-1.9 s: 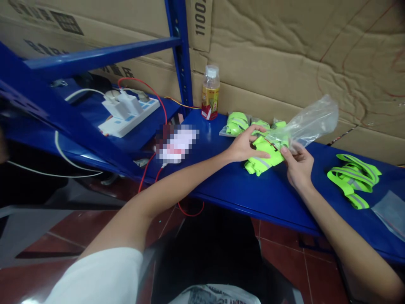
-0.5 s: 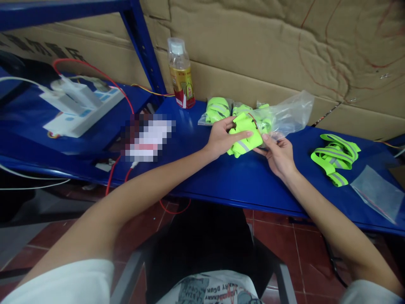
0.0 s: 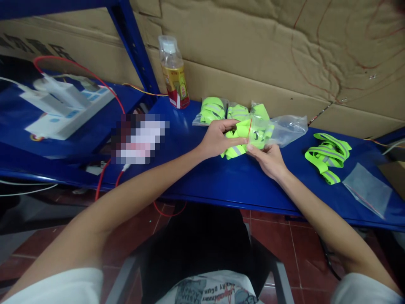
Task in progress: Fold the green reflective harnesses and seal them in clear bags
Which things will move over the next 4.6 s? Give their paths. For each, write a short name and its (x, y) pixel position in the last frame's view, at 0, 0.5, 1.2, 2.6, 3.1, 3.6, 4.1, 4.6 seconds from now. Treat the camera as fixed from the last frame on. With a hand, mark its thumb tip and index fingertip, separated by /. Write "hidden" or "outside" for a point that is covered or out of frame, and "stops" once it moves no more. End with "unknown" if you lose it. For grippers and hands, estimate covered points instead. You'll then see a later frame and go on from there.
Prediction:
clear plastic zip bag: (278, 131) (275, 130) (268, 129) (245, 114) (242, 115) (240, 115) (238, 116) (240, 118)
left hand: (251, 144)/(246, 133) (254, 139)/(250, 130) (250, 121)/(253, 119) (241, 119)/(238, 121) (243, 137)/(252, 126) (248, 142)/(252, 124) (249, 144)/(253, 130) (247, 138)/(252, 136)
right hand: (247, 147)/(247, 139) (250, 143)/(245, 134) (249, 142)/(240, 134) (249, 145)/(256, 122) (256, 140)/(261, 124) (259, 139)/(258, 122) (256, 141)/(254, 127) (254, 139)/(257, 130)

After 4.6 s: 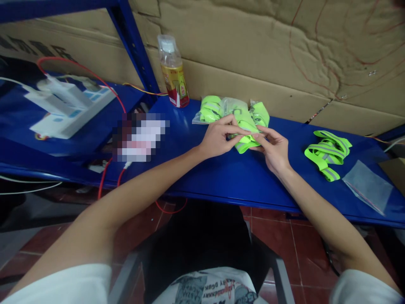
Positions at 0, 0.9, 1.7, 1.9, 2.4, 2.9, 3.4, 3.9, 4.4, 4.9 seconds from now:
green reflective harness: (246, 130) (245, 127) (245, 125) (247, 124) (246, 121) (240, 118) stops
clear plastic zip bag: (239, 116) (241, 118) (243, 122) (246, 121) (243, 116) (240, 116) stops
left hand: (246, 135)/(250, 134) (241, 130)/(246, 132) (244, 133)/(241, 114) (243, 133)/(241, 112) (237, 131)/(248, 111) (228, 128)/(235, 107) (238, 132)/(238, 107) (228, 127)/(230, 109) (224, 129)/(230, 116) (234, 134)/(231, 116)
right hand: (253, 136)/(256, 127) (247, 142)/(256, 127) (248, 139)/(254, 128) (250, 136)/(257, 128) (242, 129)/(250, 110) (235, 130)/(246, 110) (237, 130)/(250, 108) (234, 129)/(247, 110) (235, 130)/(246, 109) (239, 132)/(247, 111)

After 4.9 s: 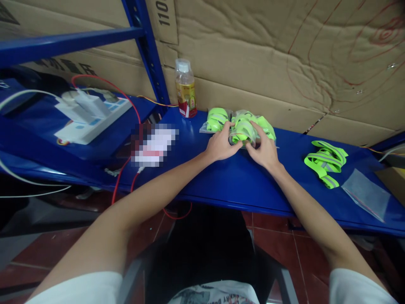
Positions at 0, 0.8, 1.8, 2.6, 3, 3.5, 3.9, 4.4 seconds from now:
green reflective harness: (244, 130) (246, 128) (246, 130) (245, 129) (243, 127) (272, 116) (247, 150) (244, 160)
clear plastic zip bag: (244, 127) (245, 127) (245, 128) (244, 128) (243, 127) (271, 116) (249, 143) (244, 154)
left hand: (238, 142)/(236, 126) (236, 138)/(236, 128) (237, 143)/(235, 131) (234, 139)/(235, 133) (232, 139)/(234, 135) (253, 147)/(246, 114) (252, 133)/(250, 127) (252, 138)/(247, 136)
right hand: (243, 141)/(250, 122) (249, 134)/(252, 123) (247, 142)/(252, 121) (247, 143)/(252, 121) (243, 144)/(247, 120) (271, 128)/(285, 106) (261, 131)/(259, 143) (255, 137)/(260, 137)

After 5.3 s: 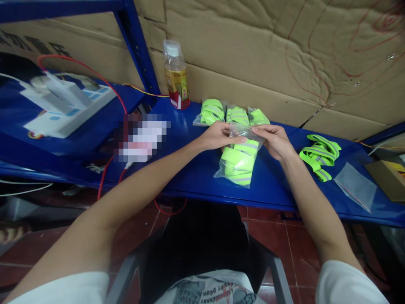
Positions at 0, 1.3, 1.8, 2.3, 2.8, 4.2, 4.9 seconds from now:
left hand: (248, 142)/(241, 140) (243, 137)/(242, 135) (243, 133)/(239, 134) (241, 132)/(239, 133) (243, 134)/(240, 135) (239, 140)/(237, 139) (240, 138)/(237, 139)
right hand: (252, 129)/(253, 129) (241, 139)/(243, 140) (240, 139)/(242, 140) (242, 142)/(244, 143) (244, 141)/(245, 142) (249, 143)/(250, 142) (251, 135)/(250, 137)

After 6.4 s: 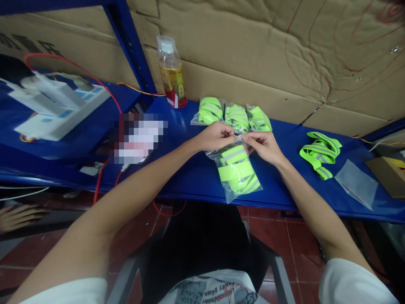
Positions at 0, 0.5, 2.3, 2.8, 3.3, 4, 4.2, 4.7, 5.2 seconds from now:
green reflective harness: (237, 169) (236, 154) (244, 108) stops
clear plastic zip bag: (237, 166) (235, 152) (243, 111) stops
green reflective harness: (320, 152) (320, 152) (292, 145) (248, 154) (258, 143) (271, 142) (280, 135) (294, 150) (275, 149)
left hand: (240, 140)/(231, 145) (235, 122)/(225, 129) (241, 140)/(229, 144) (251, 149)/(245, 127) (247, 139)/(241, 122) (245, 134)/(245, 131) (241, 152)/(248, 135) (247, 142)/(246, 137) (233, 152)/(242, 149)
right hand: (241, 140)/(239, 142) (242, 155)/(234, 143) (289, 133)/(295, 127) (258, 132)/(260, 132) unknown

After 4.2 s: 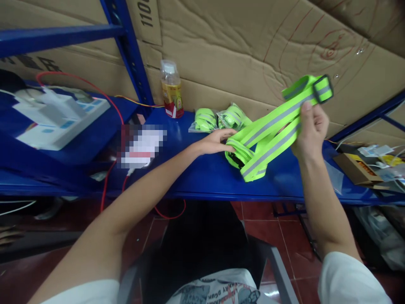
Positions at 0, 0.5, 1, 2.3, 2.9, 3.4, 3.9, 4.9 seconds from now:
green reflective harness: (265, 137) (276, 148) (262, 150) (244, 164) (239, 177) (225, 200) (228, 186) (234, 153)
left hand: (235, 153)/(240, 139) (239, 144)/(238, 141) (227, 154)/(235, 151) (206, 158)/(209, 158) (234, 185)/(223, 175) (211, 179)/(227, 175) (220, 178)/(213, 161) (195, 115)/(187, 110)
right hand: (307, 101)/(299, 118) (314, 109)/(305, 118) (304, 117)/(309, 112) (272, 200)/(266, 191) (225, 272)/(213, 251) (239, 180)/(236, 177) (244, 159)/(255, 153) (292, 130)/(290, 137)

